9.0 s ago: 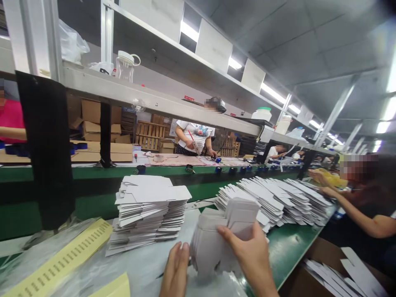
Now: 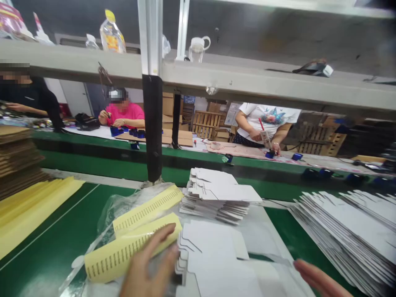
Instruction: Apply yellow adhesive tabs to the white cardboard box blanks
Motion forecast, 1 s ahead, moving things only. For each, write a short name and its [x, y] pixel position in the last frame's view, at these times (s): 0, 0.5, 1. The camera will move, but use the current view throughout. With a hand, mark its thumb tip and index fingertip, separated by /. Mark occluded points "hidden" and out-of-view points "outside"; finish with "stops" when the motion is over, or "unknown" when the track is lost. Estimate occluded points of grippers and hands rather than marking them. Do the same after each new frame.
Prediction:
yellow adhesive tab sheet: [129, 251] [120, 230] [165, 219]

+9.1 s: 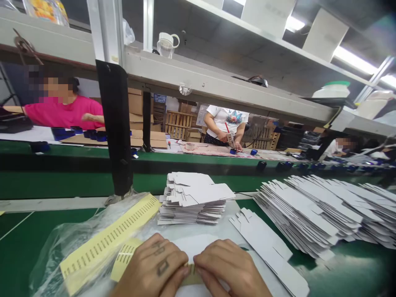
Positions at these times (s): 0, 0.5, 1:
yellow adhesive tab sheet: [162, 268] [157, 270] [150, 275]
left hand: [177, 260]/[188, 267] [181, 267]/[184, 271] [172, 262]/[182, 272]
right hand: [203, 259]/[195, 267] [193, 269]/[188, 262] [195, 265]/[185, 275]

